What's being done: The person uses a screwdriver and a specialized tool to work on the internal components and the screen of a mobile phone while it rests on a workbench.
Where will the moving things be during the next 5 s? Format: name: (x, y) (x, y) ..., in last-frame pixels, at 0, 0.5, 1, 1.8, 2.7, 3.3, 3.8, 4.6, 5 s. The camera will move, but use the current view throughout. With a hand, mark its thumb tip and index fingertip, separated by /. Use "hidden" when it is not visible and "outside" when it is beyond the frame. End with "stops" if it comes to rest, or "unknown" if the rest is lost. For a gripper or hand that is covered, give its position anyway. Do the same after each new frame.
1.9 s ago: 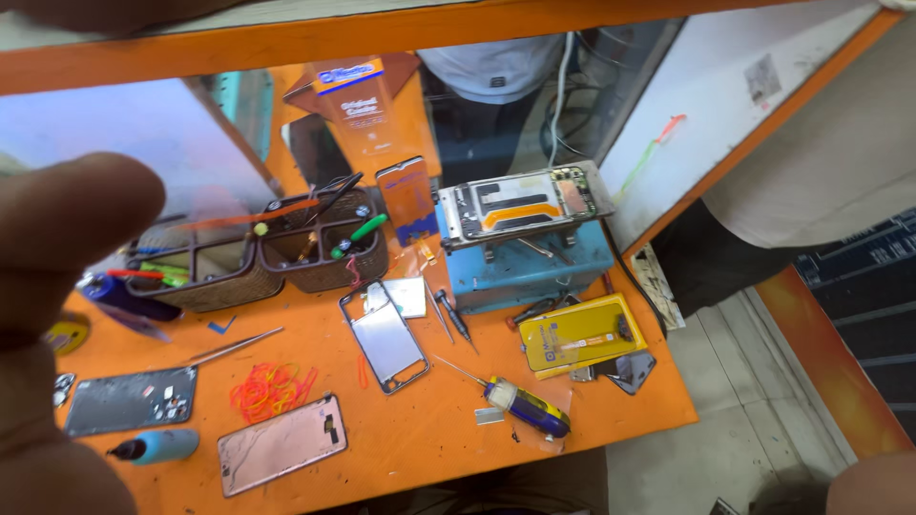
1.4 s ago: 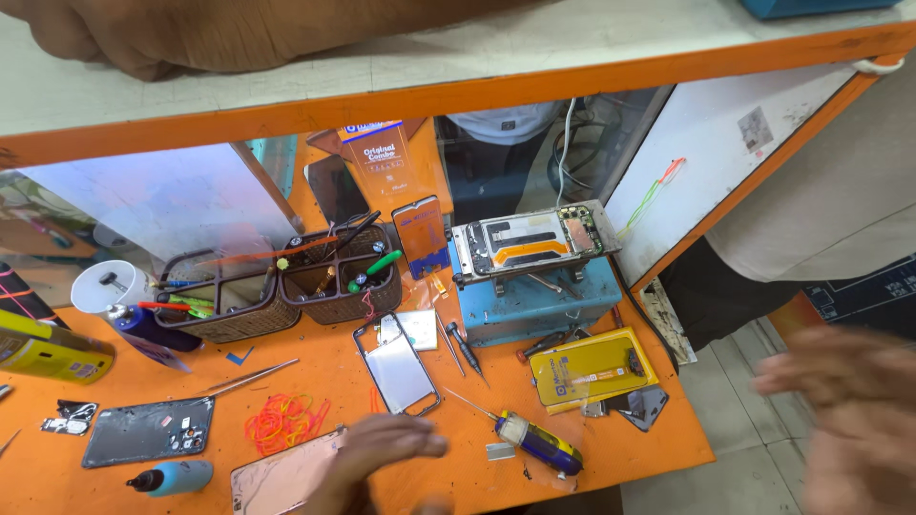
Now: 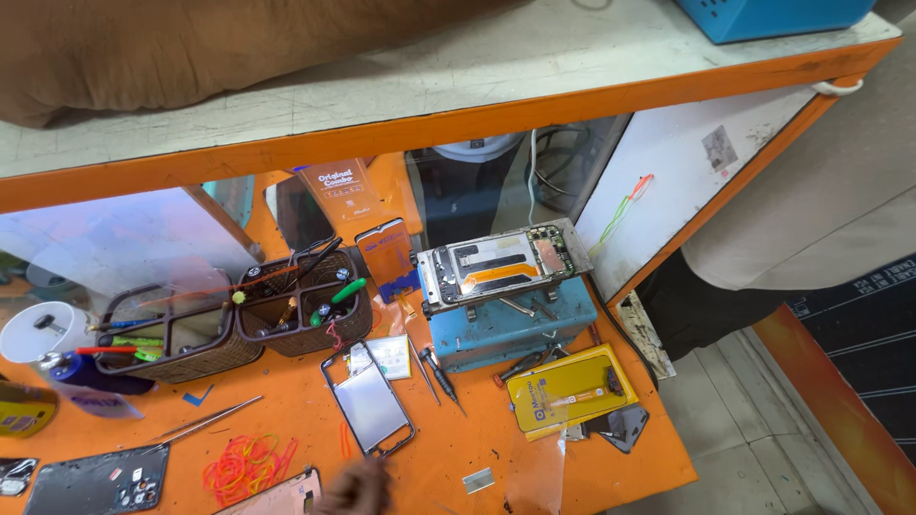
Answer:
phone chassis with black and gray face: (501, 265) (501, 262) (531, 287) (397, 407) (408, 450) (410, 454) (389, 455) (388, 459) (397, 462)
left hand: (395, 456)/(390, 439) (519, 307)/(486, 221) (517, 342)/(478, 252) (357, 420)/(418, 389) (369, 457)/(424, 439) (372, 474)/(434, 447) (351, 492)/(402, 430) (365, 501)/(401, 437) (376, 502)/(412, 440)

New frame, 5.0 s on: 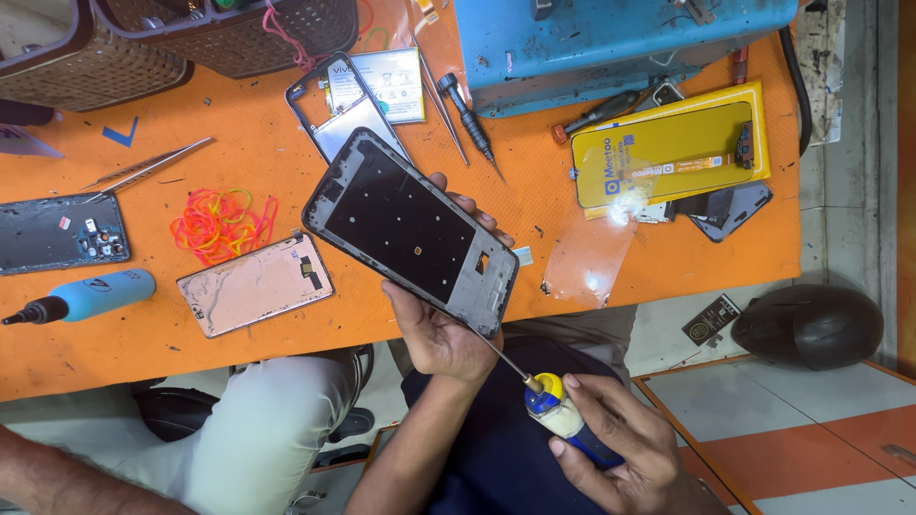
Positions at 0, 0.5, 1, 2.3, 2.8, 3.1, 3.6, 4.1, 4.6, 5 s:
phone chassis with black and gray face: (412, 236) (436, 243) (452, 253) (511, 262) (489, 263) (492, 264) (479, 236) (468, 222) (464, 219) (471, 256)
blue and yellow rotary tool: (567, 421) (561, 412) (555, 407) (553, 419) (614, 417) (596, 428) (585, 429) (579, 427) (575, 428) (643, 397)
left hand: (381, 285)/(433, 190) (406, 290)/(451, 195) (429, 298)/(461, 203) (487, 305)/(517, 235) (542, 293)/(465, 219) (543, 291)/(468, 231) (534, 259)/(458, 219) (521, 226)/(442, 220) (511, 219)/(439, 227) (523, 256)/(418, 189)
right hand: (558, 443)/(568, 379) (554, 435)/(565, 373) (549, 430)/(565, 366) (547, 443)/(567, 373) (603, 436)/(622, 373) (583, 445)/(591, 391) (575, 454)/(583, 398) (570, 453)/(584, 387) (567, 454)/(580, 388) (626, 420)/(654, 353)

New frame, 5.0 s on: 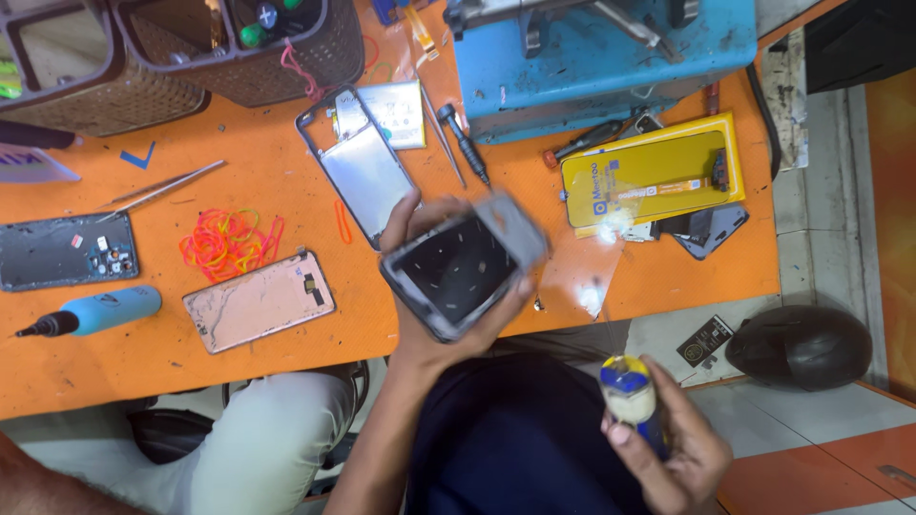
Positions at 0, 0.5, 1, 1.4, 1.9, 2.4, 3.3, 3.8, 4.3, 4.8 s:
phone chassis with black and gray face: (464, 267) (426, 320) (424, 318) (433, 326) (461, 341) (473, 338) (507, 324) (526, 322) (497, 257) (498, 244)
blue and yellow rotary tool: (634, 405) (640, 367) (639, 356) (666, 351) (664, 360) (650, 362) (636, 366) (621, 374) (637, 380) (631, 384)
left hand: (513, 268)/(414, 206) (391, 271)/(486, 294) (398, 270)/(476, 304) (424, 268)/(483, 307) (477, 294)/(514, 356) (483, 282)/(520, 347) (522, 266)/(550, 336) (538, 261)/(566, 321) (482, 197)/(555, 241) (478, 192)/(541, 221)
right hand: (618, 428)/(643, 362) (630, 380)/(642, 327) (635, 369)/(637, 322) (671, 365)/(656, 326) (683, 368)/(645, 338) (668, 370)/(630, 343) (653, 376)/(615, 347) (636, 388)/(596, 360) (640, 400)/(621, 359) (638, 400)/(622, 355)

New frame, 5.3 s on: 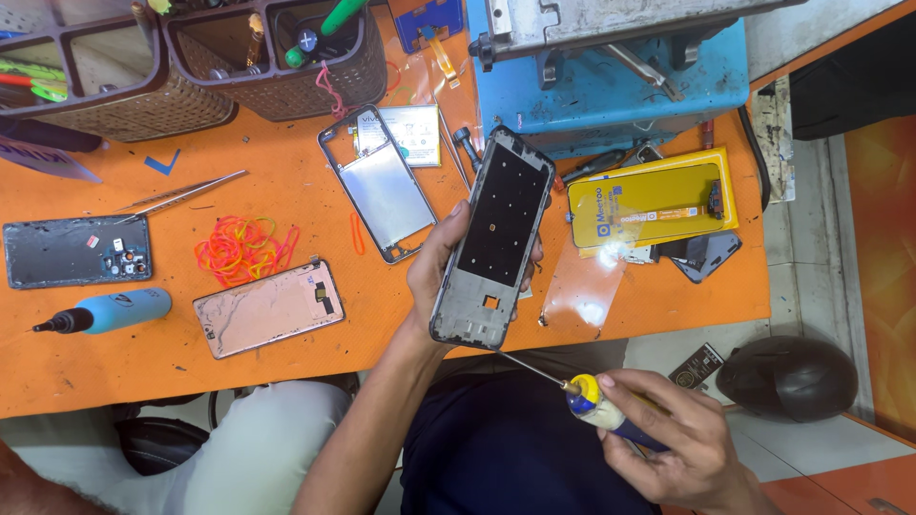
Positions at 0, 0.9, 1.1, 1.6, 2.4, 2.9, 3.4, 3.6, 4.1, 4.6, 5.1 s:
phone chassis with black and gray face: (494, 240) (507, 245) (498, 240) (454, 231) (437, 242) (466, 258) (471, 258) (472, 254) (526, 277) (528, 283) (526, 285)
blue and yellow rotary tool: (610, 412) (578, 426) (574, 434) (574, 446) (566, 442) (619, 418) (616, 428) (602, 426) (590, 429) (595, 421) (600, 406)
left hand: (462, 203)/(530, 207) (468, 219)/(536, 227) (458, 219)/(528, 222) (427, 239)/(482, 203) (424, 282)/(455, 214) (395, 230)/(502, 199) (424, 224)/(508, 221) (422, 225)/(505, 212) (489, 238)/(565, 250) (494, 245)/(564, 255) (490, 249)/(562, 264)
right hand: (609, 429)/(601, 378) (573, 445)/(578, 388) (568, 454)/(575, 396) (568, 467)/(580, 404) (556, 468)/(567, 400) (613, 432)/(624, 375) (615, 442)/(608, 394) (600, 443)/(600, 392) (587, 446)/(586, 393) (596, 433)/(592, 382) (600, 423)/(603, 367)

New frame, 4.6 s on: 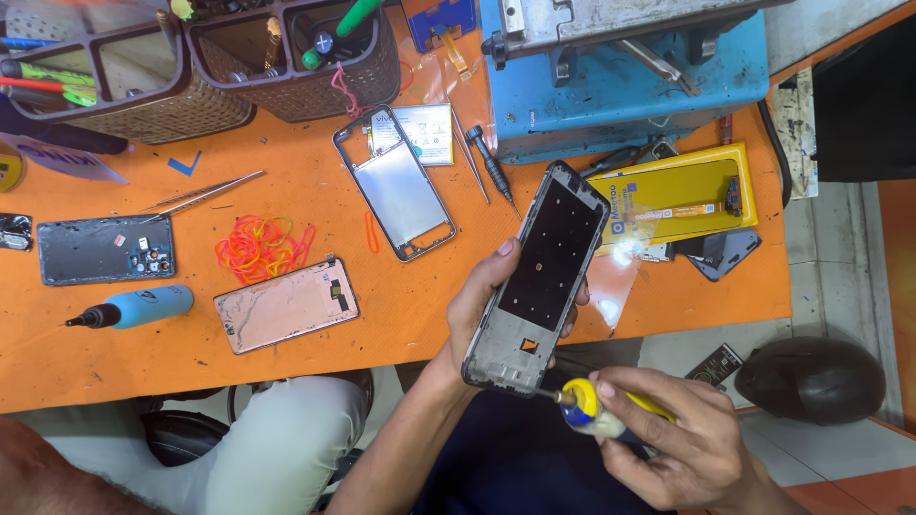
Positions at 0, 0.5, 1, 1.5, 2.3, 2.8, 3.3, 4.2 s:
phone chassis with black and gray face: (537, 279) (535, 281) (503, 256) (469, 235) (485, 260) (490, 263) (514, 276) (530, 291)
blue and yellow rotary tool: (605, 418) (611, 403) (591, 419) (572, 422) (562, 396) (561, 404) (574, 384) (587, 379)
left hand: (502, 241)/(574, 251) (498, 245)/(572, 260) (453, 243)/(543, 234) (402, 261)/(497, 182) (432, 276)/(512, 198) (437, 278)/(516, 204) (461, 281)/(543, 225) (478, 288)/(557, 244)
right hand: (607, 430)/(602, 379) (611, 420)/(613, 364) (585, 437)/(593, 382) (566, 440)/(576, 381) (555, 413)/(569, 356) (554, 419)/(566, 362) (567, 401)/(581, 345) (578, 395)/(595, 339)

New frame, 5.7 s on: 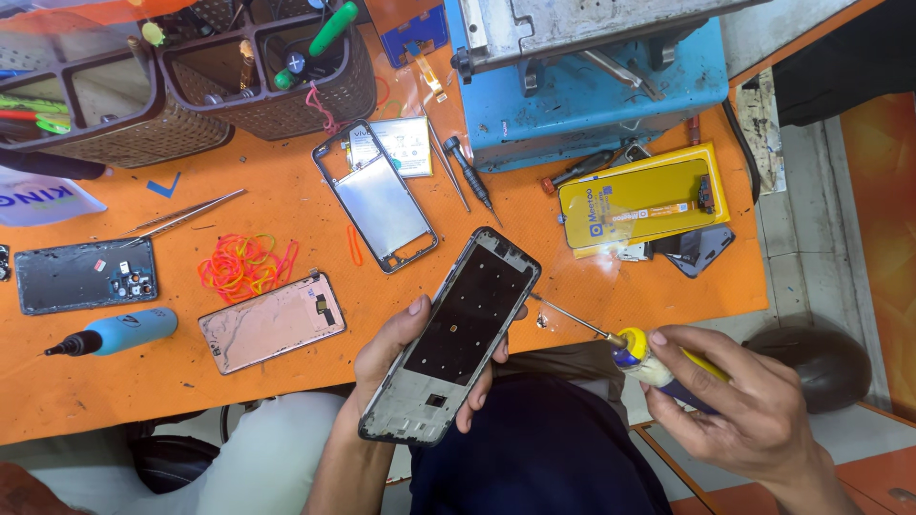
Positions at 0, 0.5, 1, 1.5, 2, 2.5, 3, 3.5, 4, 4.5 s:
blue and yellow rotary tool: (658, 368) (649, 382) (659, 375) (653, 385) (657, 384) (658, 380) (653, 387) (655, 381) stops
left hand: (415, 296)/(499, 305) (415, 295)/(501, 303) (413, 296)/(503, 315) (418, 295)/(503, 307) (419, 297)/(504, 309) (431, 306)/(502, 315) stops
right hand: (654, 384)/(654, 336) (649, 396)/(644, 351) (656, 391)/(656, 345) (654, 397)/(649, 353) (660, 395)/(654, 350) stops

